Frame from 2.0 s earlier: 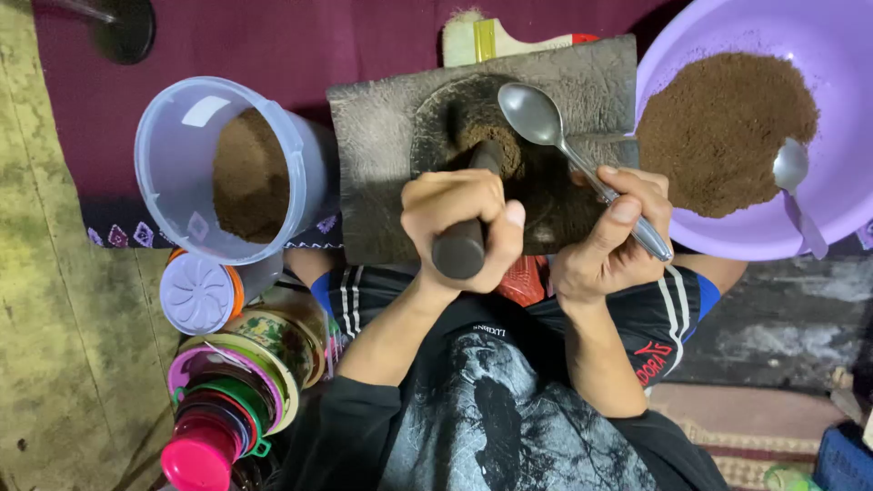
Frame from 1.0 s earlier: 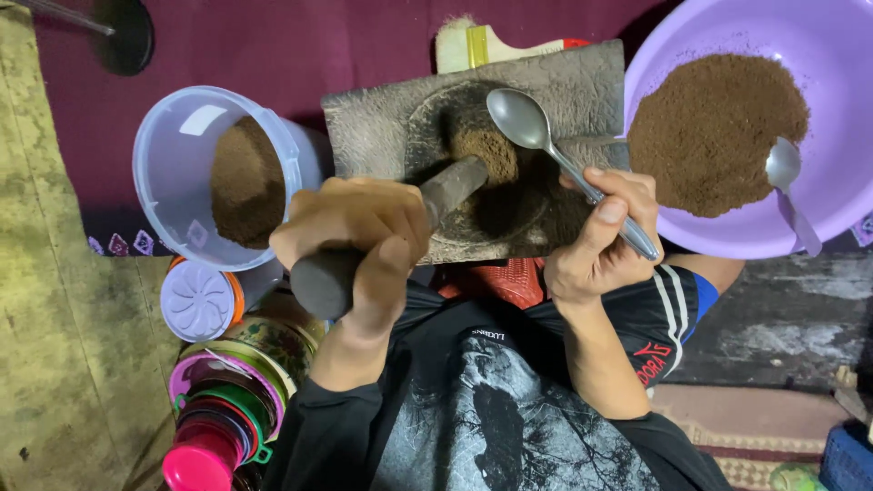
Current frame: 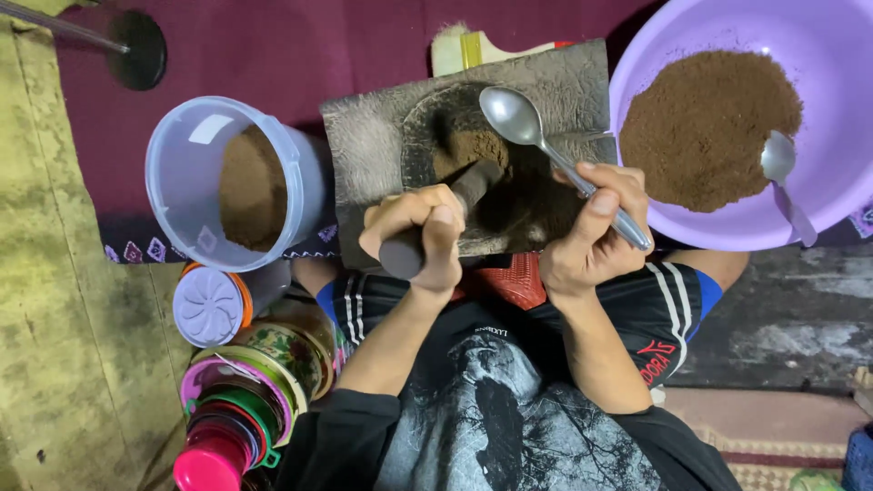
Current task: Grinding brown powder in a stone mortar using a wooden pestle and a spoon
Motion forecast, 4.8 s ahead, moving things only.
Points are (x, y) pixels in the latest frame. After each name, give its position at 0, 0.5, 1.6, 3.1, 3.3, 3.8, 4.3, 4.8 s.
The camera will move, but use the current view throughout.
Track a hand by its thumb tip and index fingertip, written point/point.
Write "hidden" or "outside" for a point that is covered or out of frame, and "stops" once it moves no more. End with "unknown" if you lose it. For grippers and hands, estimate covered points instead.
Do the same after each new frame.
dark wooden pestle: (447, 209) (427, 177) (406, 183) (400, 211) (433, 201) (429, 199) (434, 202) (453, 210)
left hand: (452, 198)/(440, 243) (427, 158)/(409, 214) (406, 167)/(386, 201) (409, 205)/(408, 251) (470, 183)/(448, 225) (423, 207)/(413, 231) (464, 196)/(442, 224) (489, 212)/(460, 247)

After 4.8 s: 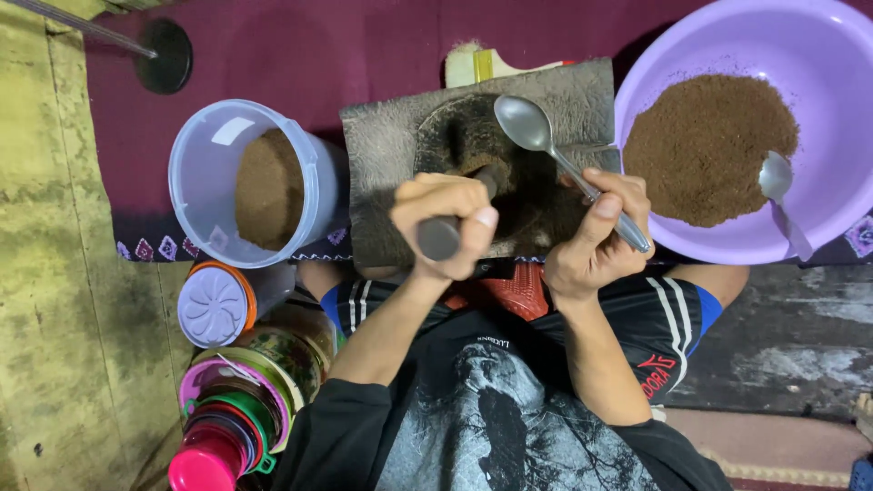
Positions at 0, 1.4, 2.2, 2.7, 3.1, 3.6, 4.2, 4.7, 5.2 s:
dark wooden pestle: (465, 203) (428, 184) (401, 165) (412, 164) (401, 169) (411, 188) (443, 191) (401, 181) (420, 171)
left hand: (499, 205)/(469, 239) (433, 193)/(425, 218) (380, 194)/(364, 207) (401, 173)/(384, 202) (400, 190)/(366, 219) (425, 211)/(399, 240) (474, 211)/(444, 239) (428, 162)/(402, 210) (434, 157)/(403, 206)

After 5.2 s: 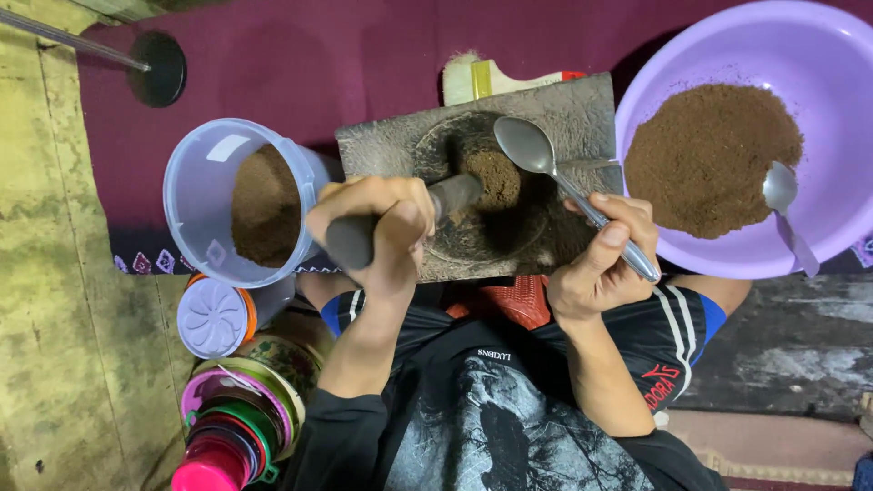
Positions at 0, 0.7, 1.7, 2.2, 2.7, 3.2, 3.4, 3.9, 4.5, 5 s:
dark wooden pestle: (420, 211) (444, 211) (455, 214) (419, 252) (442, 234) (467, 241) (444, 247) (448, 235) (469, 221) (424, 235)
left hand: (435, 198)/(403, 245) (465, 206)/(431, 253) (471, 211)/(441, 257) (351, 368)/(383, 346) (445, 241)/(434, 277) (512, 266)/(484, 295) (484, 265)/(448, 285) (467, 244)/(442, 277) (487, 233)/(470, 266) (431, 256)/(396, 301)

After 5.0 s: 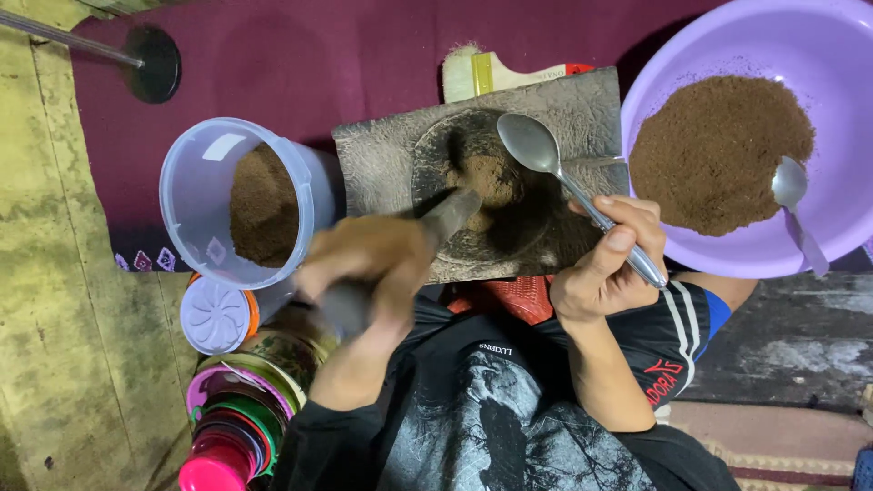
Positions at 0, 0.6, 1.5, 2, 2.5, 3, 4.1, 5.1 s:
dark wooden pestle: (420, 243) (413, 244) (432, 232) (424, 238) (457, 244) (454, 226) (438, 247) (348, 264)
metal spoon: (576, 192) (571, 192) (573, 192) (573, 197) (572, 194) (580, 194) (571, 199) (525, 198)
left hand: (427, 266)/(392, 310) (415, 251)/(402, 293) (327, 257)/(348, 271) (446, 254)/(416, 291) (492, 256)/(461, 289) (445, 218)/(450, 256) (430, 226)/(432, 277) (211, 300)/(243, 324)
right hand: (628, 230)/(599, 205) (622, 224)/(595, 200) (625, 233)/(599, 209) (624, 232)/(595, 208) (624, 227)/(597, 205) (629, 231)/(598, 207) (624, 234)/(596, 208) (513, 191)/(515, 193)

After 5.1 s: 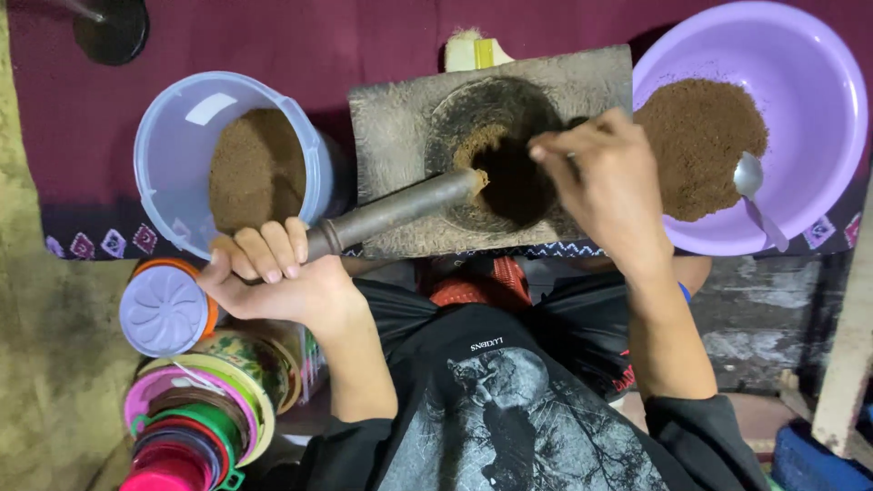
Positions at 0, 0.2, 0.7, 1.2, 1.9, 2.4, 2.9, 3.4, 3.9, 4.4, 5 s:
metal spoon: (548, 157) (518, 173) (520, 227) (499, 226) (478, 204) (500, 212) (499, 229) (517, 215) (517, 229) (496, 213) (520, 199)
right hand: (537, 150)/(538, 151) (528, 179)/(527, 181) (549, 265)/(544, 244) (515, 263)/(509, 240) (496, 216)/(485, 206) (514, 236)/(500, 224) (509, 265)/(505, 246) (530, 250)/(522, 233) (537, 252)/(522, 239) (516, 231)/(503, 224) (533, 229)/(517, 217)

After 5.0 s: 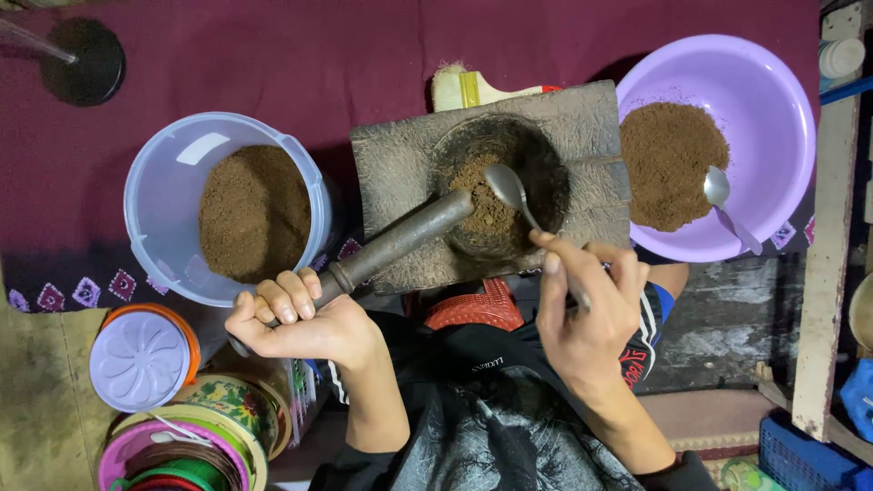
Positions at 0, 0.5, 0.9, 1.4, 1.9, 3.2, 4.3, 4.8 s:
metal spoon: (536, 228) (517, 244) (537, 270) (536, 262) (543, 257) (553, 222) (528, 243) (546, 250)
left hand: (243, 297)/(271, 329) (239, 297)/(269, 327) (229, 296)/(268, 317) (229, 295)/(263, 316) (232, 293)/(267, 317) (235, 294)/(266, 315) stops
right hand: (551, 256)/(535, 245) (538, 269)/(524, 258) (550, 300)/(543, 291) (546, 287)/(537, 280) (556, 282)/(548, 269) (567, 249)/(556, 240) (540, 269)/(534, 263) (553, 274)/(545, 269)

